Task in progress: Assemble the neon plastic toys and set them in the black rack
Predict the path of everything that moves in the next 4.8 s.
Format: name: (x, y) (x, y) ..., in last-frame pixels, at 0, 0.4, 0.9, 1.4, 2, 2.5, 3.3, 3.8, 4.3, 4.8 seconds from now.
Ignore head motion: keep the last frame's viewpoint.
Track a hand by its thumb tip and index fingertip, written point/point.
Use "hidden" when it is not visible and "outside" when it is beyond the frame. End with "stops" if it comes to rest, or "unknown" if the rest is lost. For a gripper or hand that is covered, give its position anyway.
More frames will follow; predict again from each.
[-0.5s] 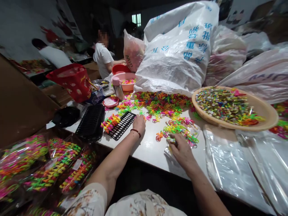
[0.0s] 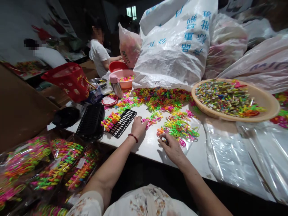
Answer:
pink toy bicycle: (146, 122) (148, 123) (157, 135) (150, 149) (147, 146) (148, 149) (158, 139) hidden hidden hidden
green toy bicycle: hidden hidden hidden hidden hidden hidden hidden (151, 121) (144, 127) (144, 129)
small gold screwdriver: (164, 140) (166, 143) (163, 136) (161, 139) (158, 143) (158, 146) (163, 145) (162, 138) (161, 132) (160, 126)
left hand: (148, 121)/(144, 121) (147, 119)/(143, 117) (152, 130)/(149, 127) (152, 132)/(151, 133) (150, 131)/(149, 133) (152, 134)/(152, 134) (155, 130)/(156, 130) (150, 125)/(153, 124) (144, 126)/(141, 127) (141, 125)/(138, 126)
right hand: (159, 139)/(159, 138) (160, 142)/(160, 143) (158, 134)/(157, 133) (152, 144)/(149, 136) (155, 141)/(154, 140) (156, 142)/(155, 145) (163, 143)/(162, 147) (162, 113)/(163, 114) (156, 110)/(156, 109) (156, 126)/(157, 128)

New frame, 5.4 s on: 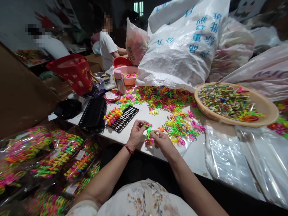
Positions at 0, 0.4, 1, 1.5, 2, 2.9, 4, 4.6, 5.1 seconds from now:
pink and red toy bicycle: hidden hidden hidden hidden hidden (145, 125) (141, 125) (149, 132) (155, 144)
small gold screwdriver: (156, 134) (156, 134) (157, 135) (159, 137) (158, 141) hidden (163, 109) (164, 140) (164, 144)
left hand: (147, 126)/(145, 125) (152, 127)/(152, 127) (148, 125)/(148, 127) (151, 128)/(150, 130) (151, 130)/(150, 133) (143, 124)/(143, 121) (141, 121)/(140, 123) (148, 130)/(149, 131) (158, 135)/(156, 136)
right hand: (151, 132)/(150, 134) (152, 135)/(150, 131) (154, 135)/(151, 134) (155, 136)/(153, 135) (154, 140)/(151, 141) (171, 114)/(170, 113) (163, 111)/(163, 111) (159, 141)/(157, 140) (160, 145)/(158, 143)

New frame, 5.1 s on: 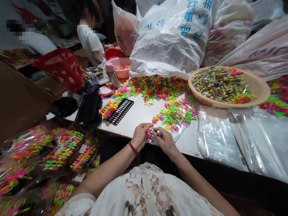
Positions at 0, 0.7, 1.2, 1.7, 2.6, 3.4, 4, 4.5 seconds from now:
pink and yellow toy bicycle: hidden (148, 102) (148, 102) (148, 102) (148, 102) (149, 111) (150, 122) (152, 124)
small gold screwdriver: (157, 131) (155, 131) (154, 132) (157, 131) (155, 135) (160, 122) (158, 123) (158, 129)
right hand: (153, 132)/(151, 131) (153, 132)/(150, 127) (152, 132)/(149, 127) (153, 131)/(151, 128) (157, 134)/(150, 130) (159, 123)/(157, 122) (155, 123)/(154, 123) (154, 127)/(154, 128)

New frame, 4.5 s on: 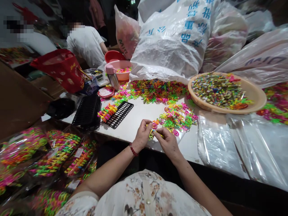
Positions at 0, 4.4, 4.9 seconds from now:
small gold screwdriver: (159, 134) hidden (159, 91)
left hand: (153, 123)/(151, 124) (139, 113)/(138, 113) (140, 114)/(139, 113)

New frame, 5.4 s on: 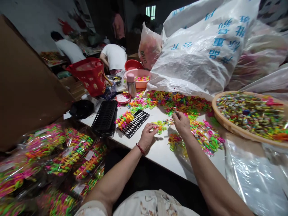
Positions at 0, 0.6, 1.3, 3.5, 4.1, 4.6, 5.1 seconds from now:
orange and lime toy bicycle: (154, 128) (154, 139) (154, 155) (154, 144) (156, 146) (158, 147) (163, 143)
small gold screwdriver: (175, 111) (171, 130) (170, 127) hidden (163, 148) (165, 150) (172, 164)
left hand: (159, 129)/(157, 127) (155, 134)/(150, 135) (161, 136)/(159, 136) (152, 138)/(153, 141) (156, 137)/(155, 142) (158, 139)/(156, 144) (161, 135)/(162, 139)
right hand: (171, 113)/(172, 114) (169, 124)/(168, 128) (170, 117)/(168, 122) unknown

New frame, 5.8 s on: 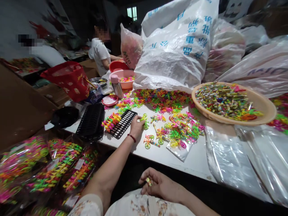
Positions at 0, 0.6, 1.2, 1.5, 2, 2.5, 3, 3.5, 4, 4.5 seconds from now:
green and yellow toy bicycle: (145, 125) (140, 131) (141, 132) (139, 134) (141, 136) (143, 138) (142, 140) (146, 141) (145, 143) (146, 147)
small gold screwdriver: (149, 181) (157, 136) (151, 136) hidden hidden hidden hidden hidden hidden hidden
right hand: (145, 193)/(143, 179) (149, 136)/(151, 129) (147, 137)/(148, 139) (150, 138)/(147, 136) (152, 139)/(148, 137) (148, 142)/(147, 140) (148, 140)/(148, 141) (151, 139)/(151, 140) (153, 137)/(153, 137) (150, 140)/(151, 139)

